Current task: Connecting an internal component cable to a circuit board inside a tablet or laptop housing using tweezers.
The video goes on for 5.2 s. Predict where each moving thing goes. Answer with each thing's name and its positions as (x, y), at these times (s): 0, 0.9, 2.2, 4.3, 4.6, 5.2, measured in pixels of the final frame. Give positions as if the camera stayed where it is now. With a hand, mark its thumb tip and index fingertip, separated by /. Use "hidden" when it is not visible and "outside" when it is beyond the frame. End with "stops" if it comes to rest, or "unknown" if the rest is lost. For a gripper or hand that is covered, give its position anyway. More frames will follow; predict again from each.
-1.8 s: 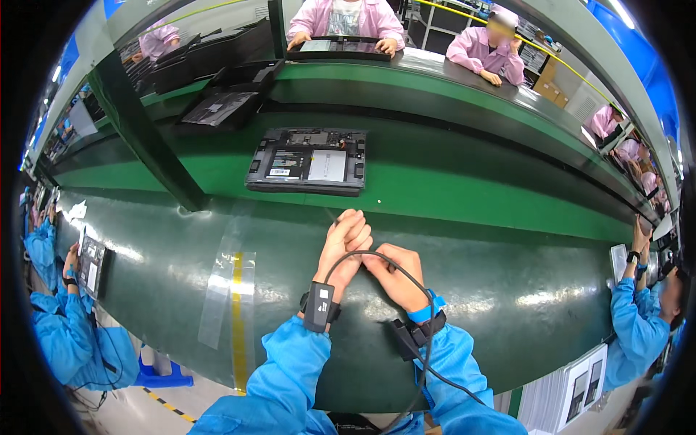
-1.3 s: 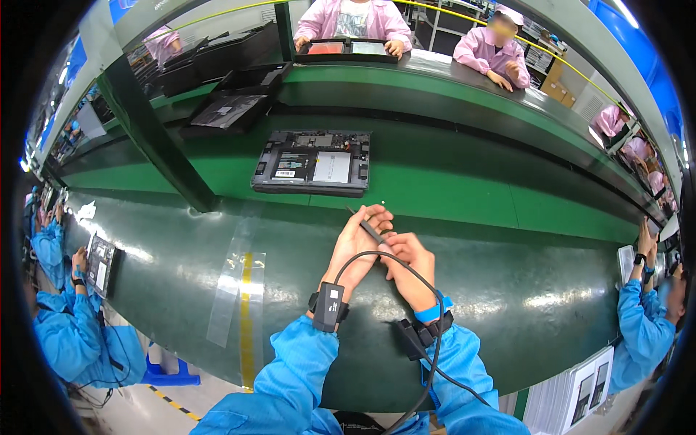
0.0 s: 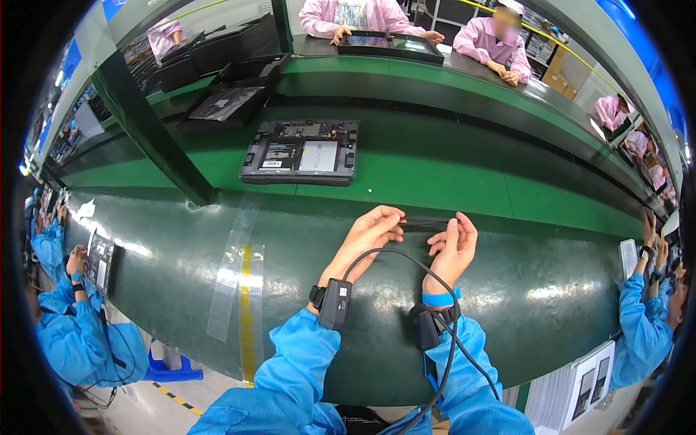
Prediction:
black tweezers: (424, 225) (435, 221) (441, 225) (441, 232) (463, 244) (406, 230)
left hand: (394, 213)/(403, 212) (405, 221)/(409, 214) (428, 243)/(430, 228) (431, 237)/(433, 225) (434, 237)/(435, 231) (375, 225)/(377, 212)
right hand: (453, 219)/(457, 213) (438, 215)/(429, 213) (435, 221)/(430, 246) (450, 225)/(443, 245) (444, 229)/(443, 244) (393, 218)/(386, 234)

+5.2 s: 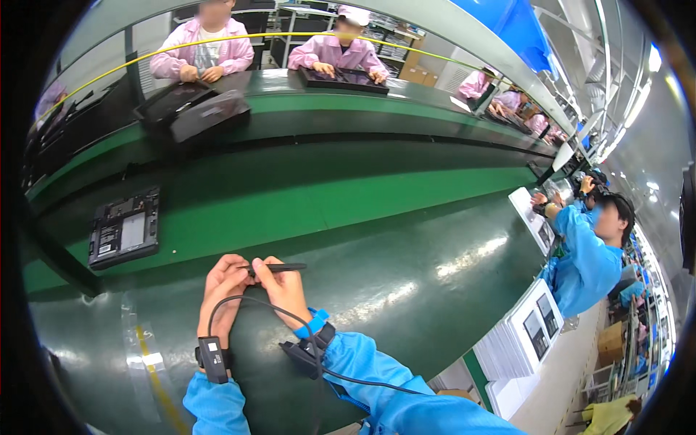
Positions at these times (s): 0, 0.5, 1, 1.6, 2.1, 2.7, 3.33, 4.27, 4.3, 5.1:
black tweezers: (274, 268) (259, 264) (258, 264) (262, 260) (263, 260) (264, 260) (252, 257) (263, 238) (260, 237) (266, 244)
left hand: (244, 272)/(242, 259) (229, 270)/(227, 254) (230, 269)/(228, 254) (231, 267)/(231, 255) (233, 267)/(234, 259) (228, 260)/(234, 259) (239, 267)/(242, 259) (259, 262)/(263, 249) (258, 261)/(263, 248) (252, 256)/(262, 245)
right hand: (256, 260)/(257, 277) (242, 260)/(244, 273) (243, 263)/(245, 271) (246, 264)/(247, 261) (250, 258)/(250, 256) (258, 258)/(255, 260) (264, 258)/(260, 260) (273, 254)/(270, 252) (274, 254)/(270, 252) (296, 242)/(288, 242)

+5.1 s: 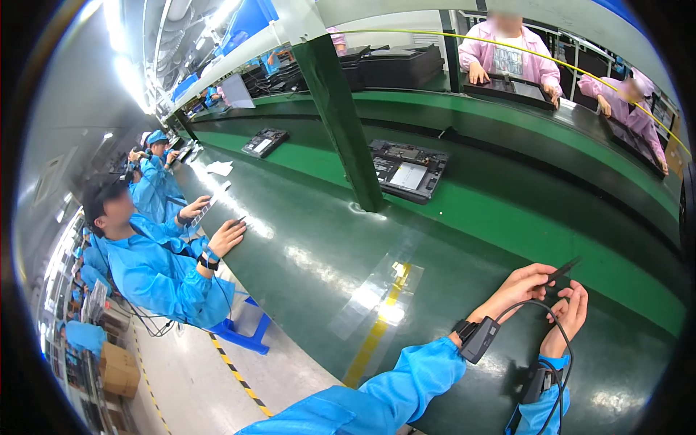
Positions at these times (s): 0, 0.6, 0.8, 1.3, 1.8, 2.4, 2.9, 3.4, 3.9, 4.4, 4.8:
black tweezers: (559, 273) (545, 281) (545, 279) (550, 282) (551, 282) (552, 288) (648, 332) hidden hidden hidden hidden
left hand: (544, 276)/(554, 271) (541, 284)/(544, 278) (539, 282)/(544, 278) (541, 283)/(544, 278) (542, 281)/(545, 276) (542, 284)/(545, 275) (547, 272)/(553, 264) (529, 246)/(541, 239) (523, 219)/(534, 218) (525, 212)/(535, 212) (516, 213)/(526, 213)
right hand: (581, 287)/(572, 282) (545, 287)/(547, 286) (544, 289)/(547, 287) (544, 282)/(541, 285) (548, 281)/(543, 284) (561, 277)/(552, 292) (664, 310)/(653, 330) unknown

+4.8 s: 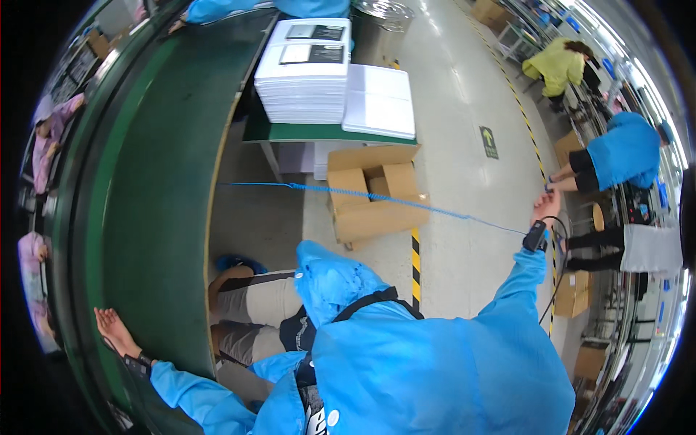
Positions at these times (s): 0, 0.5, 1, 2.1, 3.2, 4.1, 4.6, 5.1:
black tweezers: (547, 194) (160, 163) hidden (100, 292) (151, 85) (144, 207) (179, 335) (154, 228)
open laptop housing with circuit board and battery: (164, 26) (164, 26) (164, 26) (164, 26) (138, 99) (106, 158) (142, 329) (150, 341)
left hand: (98, 318)/(97, 306) (104, 323)/(101, 310) (105, 323)/(104, 311) (100, 308)/(100, 300) (104, 325)/(106, 317) (106, 335)/(107, 320) (149, 386)/(154, 369) (148, 384)/(140, 393)
right hand: (557, 186)/(550, 193) (145, 142)/(161, 151) (108, 316)/(112, 313) (94, 281)/(97, 279) (147, 91)/(150, 91) (113, 160)/(118, 157) (174, 355)/(170, 342) (138, 234)/(135, 238)

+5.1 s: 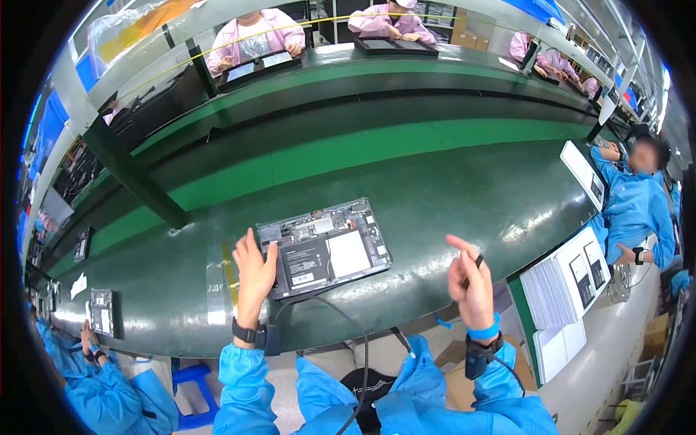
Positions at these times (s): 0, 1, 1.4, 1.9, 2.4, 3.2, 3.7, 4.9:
black tweezers: (473, 270) (375, 215) (356, 265) (353, 261) (351, 263) (353, 239) (375, 230) (374, 227)
left hand: (270, 246)/(249, 229) (320, 280)/(324, 255) (318, 287)/(324, 266) (321, 280)/(321, 268) (321, 278)/(321, 267) (320, 282)/(322, 258) stops
right hand: (464, 255)/(449, 242) (347, 219)/(344, 209) (350, 269)/(340, 258) (349, 273)/(339, 255) (352, 264)/(339, 259) (360, 240)/(359, 233) (353, 237)/(357, 235) (354, 232)/(357, 239)

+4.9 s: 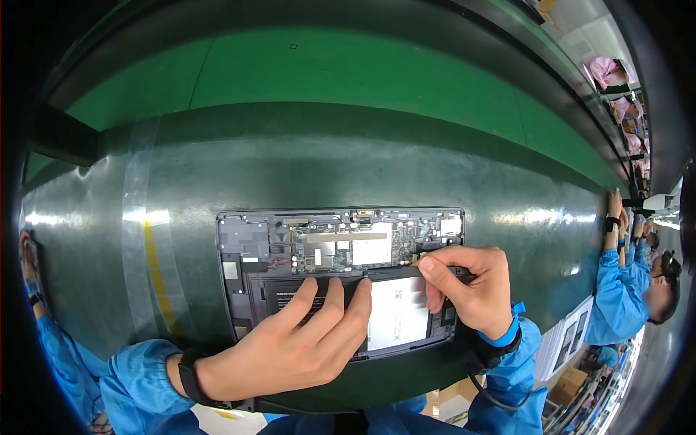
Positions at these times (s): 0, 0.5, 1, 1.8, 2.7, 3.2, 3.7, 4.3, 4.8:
black tweezers: (461, 273) (463, 276) (395, 323) (365, 319) (362, 318) (357, 315) stops
left hand: (336, 338)/(351, 302) (330, 343)/(351, 302) (330, 332)/(345, 295) (303, 313)/(340, 280) (302, 319)/(337, 283) (302, 312)/(340, 278) stops
right hand: (423, 266)/(418, 272) (422, 263)/(417, 270) (391, 299)/(390, 277) (410, 304)/(380, 271) (384, 302)/(371, 271) (392, 307)/(373, 268) (382, 300)/(369, 270) (390, 304)/(372, 268) (383, 304)/(369, 270)

